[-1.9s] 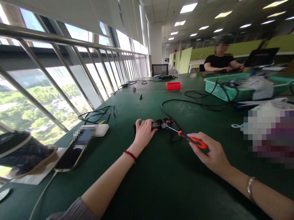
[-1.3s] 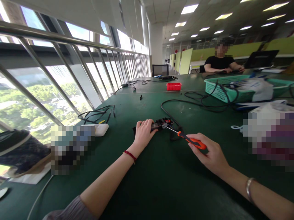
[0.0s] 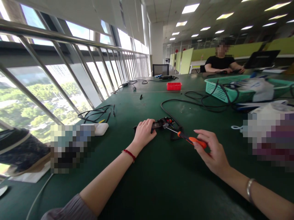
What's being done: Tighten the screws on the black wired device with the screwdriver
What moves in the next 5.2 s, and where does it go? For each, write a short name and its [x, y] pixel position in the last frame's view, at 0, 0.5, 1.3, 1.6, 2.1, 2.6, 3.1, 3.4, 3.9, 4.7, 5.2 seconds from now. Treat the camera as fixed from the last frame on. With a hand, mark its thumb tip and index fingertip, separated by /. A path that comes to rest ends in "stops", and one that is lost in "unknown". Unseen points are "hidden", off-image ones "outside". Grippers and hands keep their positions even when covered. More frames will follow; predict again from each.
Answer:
orange and black screwdriver: [187, 138] [186, 139] [188, 132] [184, 137] [188, 132] [189, 131] [188, 131] [187, 137] [186, 136] [188, 134] [189, 132]
left hand: [153, 130]/[155, 124] [152, 129]/[155, 123] [152, 129]/[155, 122] [152, 128]/[155, 122] [153, 128]/[155, 122] [153, 128]/[155, 122] [153, 128]/[155, 122] [153, 128]/[155, 122] [153, 128]/[155, 122] [156, 131]/[164, 123] [156, 132]/[165, 124]
right hand: [195, 142]/[194, 132] [192, 143]/[189, 137] [194, 140]/[197, 129] [191, 142]/[190, 132] [197, 138]/[194, 131] [196, 137]/[194, 129] [195, 136]/[193, 130] [194, 138]/[190, 134] [191, 141]/[190, 131] [195, 138]/[197, 129] [197, 137]/[199, 128]

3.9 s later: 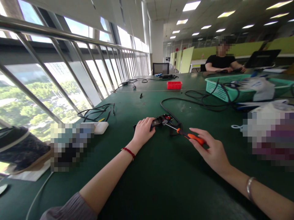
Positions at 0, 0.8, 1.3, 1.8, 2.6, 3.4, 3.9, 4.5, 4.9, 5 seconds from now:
left hand: [153, 127]/[155, 121] [156, 130]/[164, 122] [156, 131]/[165, 123] [157, 131]/[164, 123] [157, 131]/[164, 123] [157, 131]/[164, 122] [157, 131]/[164, 123] [157, 131]/[163, 125] stops
right hand: [192, 140]/[190, 131] [195, 137]/[197, 128] [198, 136]/[199, 127] [199, 135]/[195, 131] [199, 136]/[195, 129] [198, 136]/[194, 131] [195, 139]/[191, 135] [193, 141]/[196, 131] [195, 138]/[192, 131] [193, 139]/[194, 129]

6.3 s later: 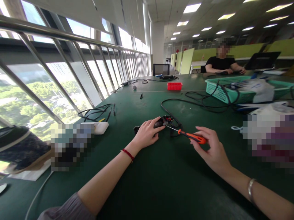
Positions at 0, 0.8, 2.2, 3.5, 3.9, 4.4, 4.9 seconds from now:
left hand: [156, 134]/[165, 127] [152, 129]/[154, 120] stops
right hand: [193, 141]/[195, 129] [192, 143]/[189, 136] [193, 141]/[190, 137] [196, 139]/[191, 131] [194, 141]/[195, 131] stops

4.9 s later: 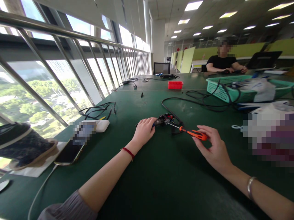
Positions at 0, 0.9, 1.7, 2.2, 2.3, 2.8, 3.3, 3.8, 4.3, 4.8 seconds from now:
right hand: [195, 139]/[197, 129] [191, 142]/[191, 133] [194, 138]/[191, 132] [192, 140]/[190, 135] [193, 139]/[193, 131] [192, 140]/[191, 135] [194, 140]/[195, 130] [195, 138]/[197, 128] [194, 137]/[192, 132] [194, 137]/[192, 130]

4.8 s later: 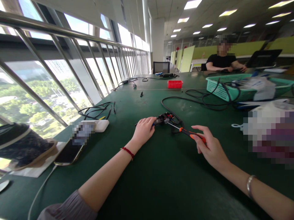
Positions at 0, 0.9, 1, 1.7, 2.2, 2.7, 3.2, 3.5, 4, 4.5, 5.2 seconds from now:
right hand: [194, 136]/[192, 129] [196, 137]/[196, 128] [197, 137]/[197, 128] [195, 138]/[194, 130] [194, 138]/[193, 129] [194, 139]/[194, 130] [193, 138]/[194, 129] [193, 138]/[189, 135] [191, 139]/[188, 137] [189, 141]/[187, 136] [191, 139]/[188, 132]

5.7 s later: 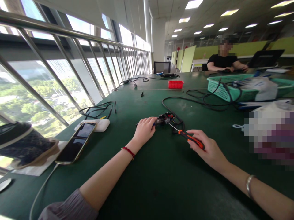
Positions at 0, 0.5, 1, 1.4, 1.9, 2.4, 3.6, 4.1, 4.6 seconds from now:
orange and black screwdriver: [187, 136] [189, 134] [188, 132] [190, 131] [189, 133] [190, 135] [189, 134] [188, 134] [190, 130]
right hand: [190, 142]/[187, 134] [192, 139]/[190, 129] [193, 140]/[199, 126] [196, 137]/[197, 127] [194, 137]/[193, 130] [196, 136]/[191, 133] [195, 136]/[191, 131] [195, 138]/[194, 129] [197, 137]/[199, 127]

